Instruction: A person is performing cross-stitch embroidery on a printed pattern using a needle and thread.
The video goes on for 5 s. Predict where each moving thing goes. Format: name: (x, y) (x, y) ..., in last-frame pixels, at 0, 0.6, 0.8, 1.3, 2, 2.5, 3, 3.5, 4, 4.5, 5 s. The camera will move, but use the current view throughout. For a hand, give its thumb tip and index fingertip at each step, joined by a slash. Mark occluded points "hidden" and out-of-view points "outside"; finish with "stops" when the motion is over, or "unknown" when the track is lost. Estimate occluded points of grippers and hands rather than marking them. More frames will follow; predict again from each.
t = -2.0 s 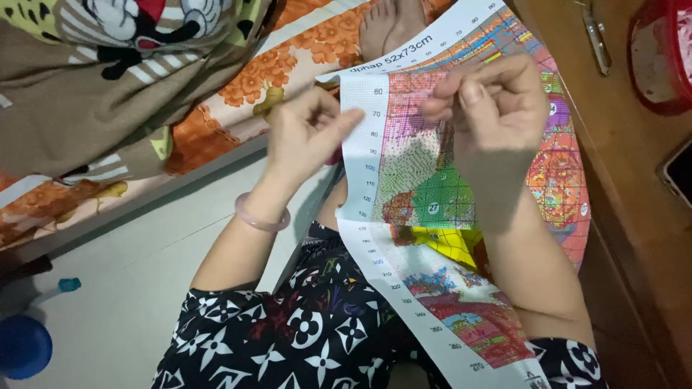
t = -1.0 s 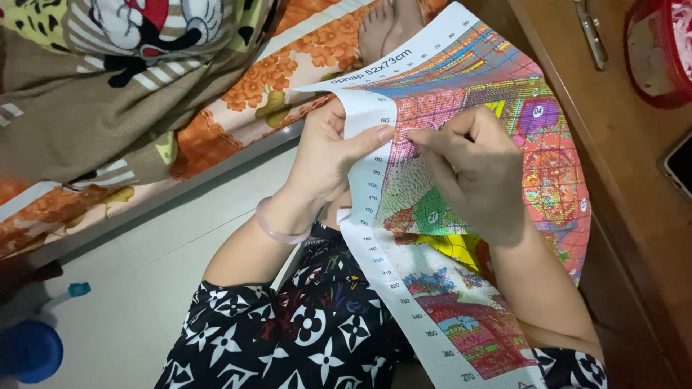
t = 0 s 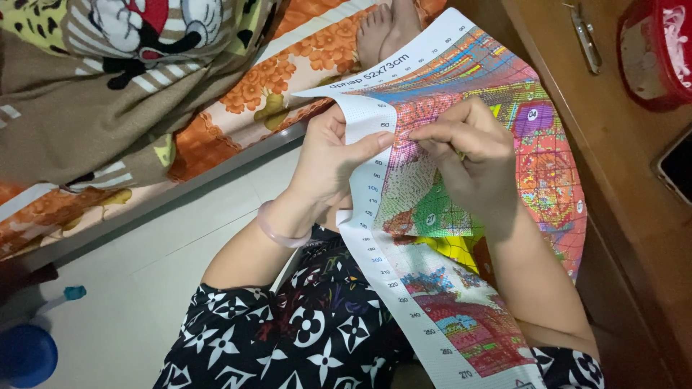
needle with pale pink thread: (407, 137) (406, 138) (405, 138) (388, 142) (378, 149) (420, 155) (430, 132) (402, 135) (399, 139) stops
right hand: (429, 136)/(414, 133) (423, 136)/(412, 137) (422, 133)/(412, 136) (401, 138)/(390, 134) (374, 135)/(378, 146) (446, 163)/(440, 167) (456, 136)/(444, 140) (426, 133)/(407, 134) (423, 137)/(406, 140) (419, 135)/(408, 139) (427, 134)/(410, 140)

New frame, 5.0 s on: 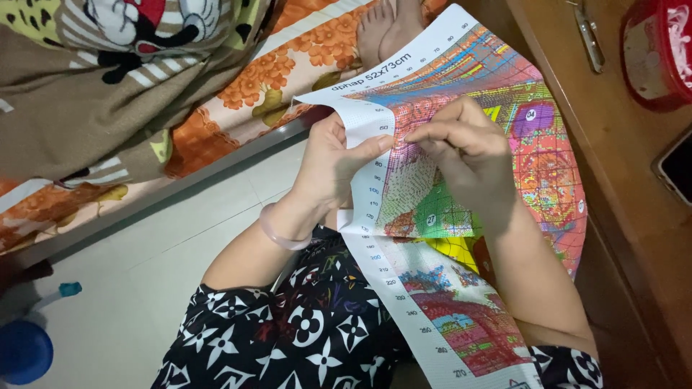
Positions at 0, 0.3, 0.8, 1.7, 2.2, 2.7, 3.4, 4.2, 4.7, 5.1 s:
needle with pale pink thread: (402, 140) (403, 141) (398, 142) (423, 157) (412, 144) (404, 141) (403, 143) (402, 143) (382, 139) (411, 168)
right hand: (428, 132)/(411, 138) (423, 135)/(410, 142) (406, 136)/(403, 133) (455, 163)/(441, 168) (423, 144)/(417, 143) (422, 144)/(406, 138) (423, 135)/(409, 139) (412, 141)/(410, 141) (403, 139)/(394, 145) (432, 170)/(419, 168)

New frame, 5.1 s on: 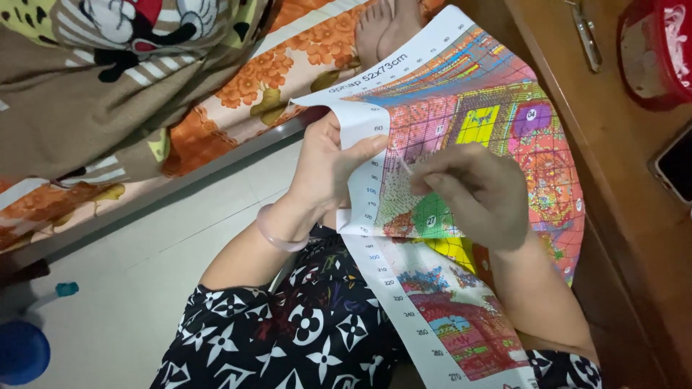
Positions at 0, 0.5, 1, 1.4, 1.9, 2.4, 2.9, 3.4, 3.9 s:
needle with pale pink thread: (408, 169) (400, 142) (398, 142) (400, 145) (397, 146) (399, 139) (404, 139) (397, 149) (391, 161)
right hand: (429, 170)/(415, 168) (421, 147)/(406, 138) (421, 147)/(401, 141) (417, 147)/(407, 143) (405, 149)/(411, 143) (418, 141)/(404, 135) (415, 141)/(410, 131) (403, 154)/(408, 151) (394, 167)/(396, 155)

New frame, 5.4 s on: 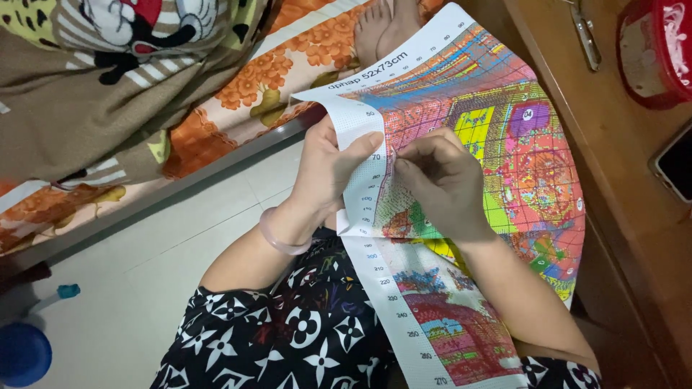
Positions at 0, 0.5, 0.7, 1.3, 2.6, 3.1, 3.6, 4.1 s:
needle with pale pink thread: (394, 158) (392, 158) (394, 156) (398, 151) (414, 112) (432, 112) (399, 128) (399, 134)
left hand: (382, 132)/(374, 124) (382, 133)/(373, 125) (384, 135)/(376, 126) (391, 133)/(378, 120) (383, 136)/(372, 111) stops
right hand: (401, 160)/(401, 153) (399, 158)/(399, 153) (404, 154)/(402, 149) (404, 153)/(411, 141) (434, 93)/(437, 88) (458, 102)/(462, 98) (414, 134)/(408, 132) (421, 142)/(403, 131)

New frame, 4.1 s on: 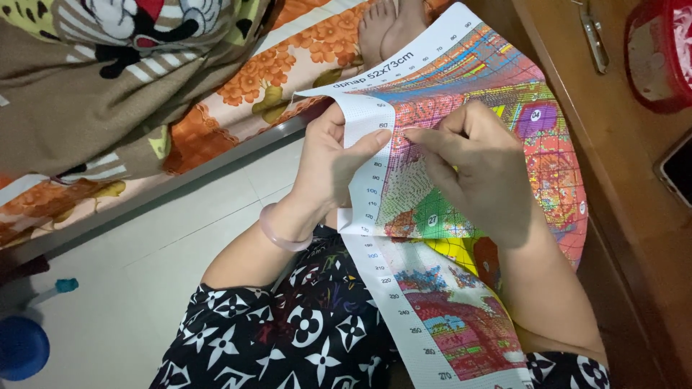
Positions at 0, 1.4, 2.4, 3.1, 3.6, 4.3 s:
needle with pale pink thread: (403, 134) (408, 135) (383, 135) (408, 175) (420, 138) (410, 144)
right hand: (426, 143)/(408, 131) (426, 134)/(418, 130) (388, 134)/(380, 146) (420, 182)/(408, 191) (442, 136)/(425, 132) (435, 140)/(414, 141)

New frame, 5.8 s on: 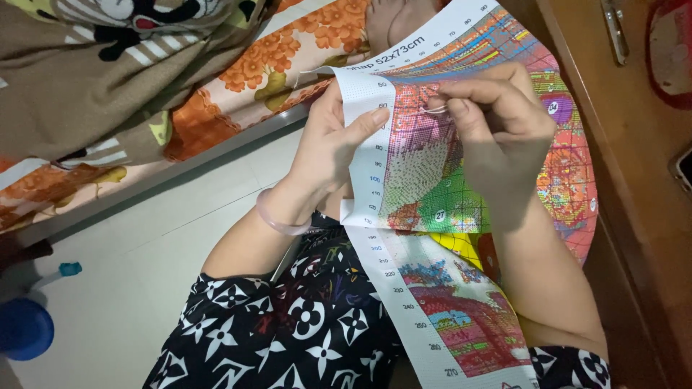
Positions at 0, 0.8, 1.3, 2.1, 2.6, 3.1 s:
needle with pale pink thread: (436, 104) (428, 102) (416, 116) (408, 117) (407, 123) hidden
right hand: (451, 94)/(445, 90) (443, 96)/(434, 90) (433, 111)/(425, 107) (426, 121)/(411, 113) (429, 121)/(431, 120) (454, 166)/(459, 130)

